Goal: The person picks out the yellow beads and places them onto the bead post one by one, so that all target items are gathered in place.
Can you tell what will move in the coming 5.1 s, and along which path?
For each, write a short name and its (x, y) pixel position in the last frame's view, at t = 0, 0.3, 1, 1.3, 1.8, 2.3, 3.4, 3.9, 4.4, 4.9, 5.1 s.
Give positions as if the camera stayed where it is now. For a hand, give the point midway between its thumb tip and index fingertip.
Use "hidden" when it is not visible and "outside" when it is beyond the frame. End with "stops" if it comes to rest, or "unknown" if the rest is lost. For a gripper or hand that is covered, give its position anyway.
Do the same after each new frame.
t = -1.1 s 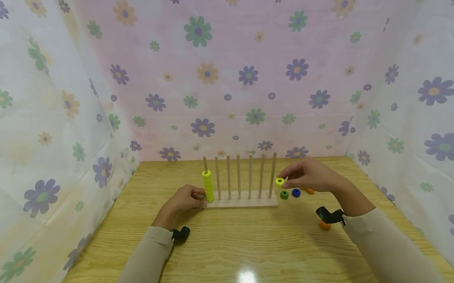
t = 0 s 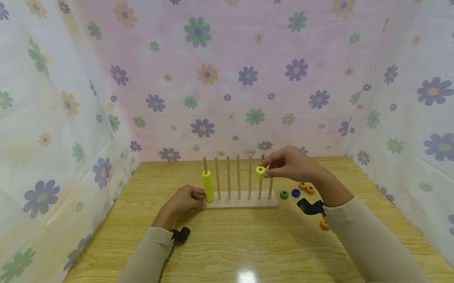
yellow bead: (260, 170) (256, 167) (243, 161) (238, 158) (228, 156) (219, 154) (206, 155) stops
right hand: (266, 173) (262, 170) (249, 163) (243, 161) (232, 158) (223, 155) (210, 156) stops

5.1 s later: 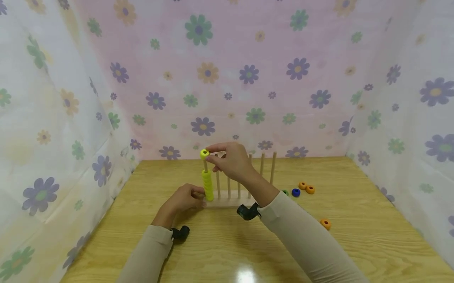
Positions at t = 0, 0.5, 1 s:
yellow bead: (204, 154) (204, 154) (206, 167)

